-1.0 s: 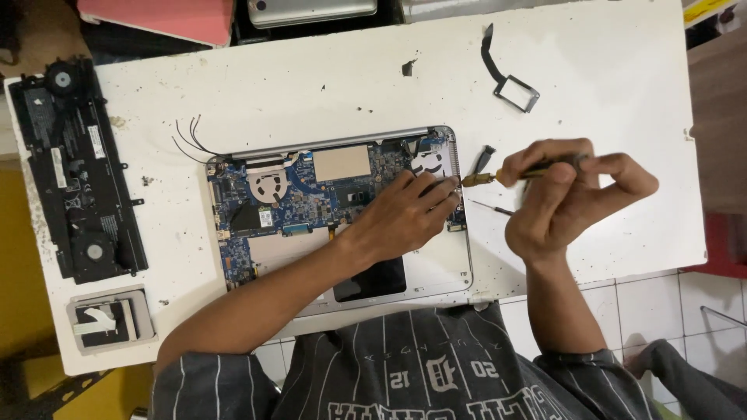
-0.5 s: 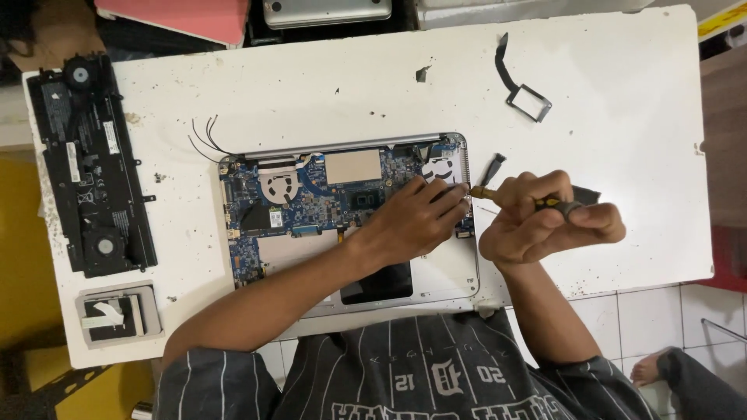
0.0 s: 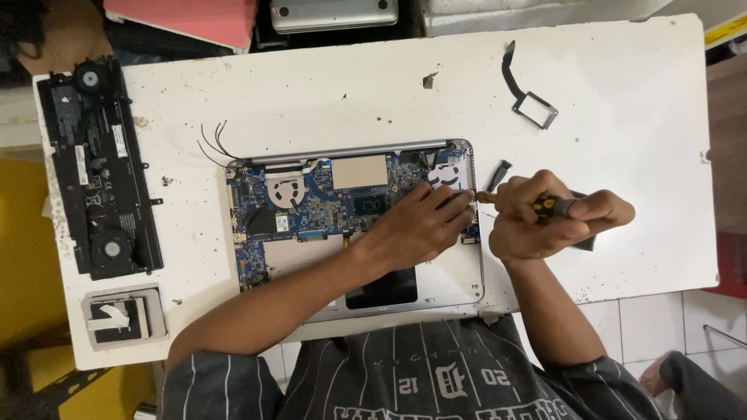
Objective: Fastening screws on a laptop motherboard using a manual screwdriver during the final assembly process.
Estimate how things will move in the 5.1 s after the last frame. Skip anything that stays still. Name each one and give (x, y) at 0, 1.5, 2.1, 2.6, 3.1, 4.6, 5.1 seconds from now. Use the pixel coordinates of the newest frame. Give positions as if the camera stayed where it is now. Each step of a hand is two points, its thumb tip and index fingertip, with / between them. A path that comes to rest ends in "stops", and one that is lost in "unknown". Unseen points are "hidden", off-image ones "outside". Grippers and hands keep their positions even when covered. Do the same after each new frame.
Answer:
left hand: (458, 221)/(467, 212) (457, 226)/(469, 214) (462, 231)/(472, 218) (461, 233)/(472, 218) (462, 232)/(473, 218) (467, 236)/(472, 224) (459, 231)/(468, 221)
right hand: (580, 225)/(571, 217) (596, 207)/(575, 194) (606, 205)/(586, 188) (611, 195)/(583, 184) (603, 202)/(563, 191) (608, 193)/(564, 198) (613, 205)/(567, 201)

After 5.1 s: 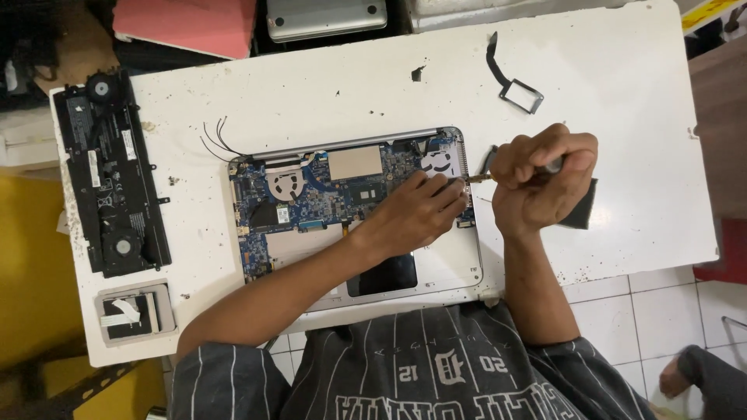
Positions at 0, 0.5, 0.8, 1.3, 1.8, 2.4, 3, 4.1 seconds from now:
right hand: (583, 158)/(543, 162) (561, 170)/(560, 158) (586, 168)/(566, 147) (565, 166)/(562, 156) (578, 161)/(551, 155) (570, 172)/(560, 152) (571, 166)/(534, 163) (584, 175)/(559, 156)

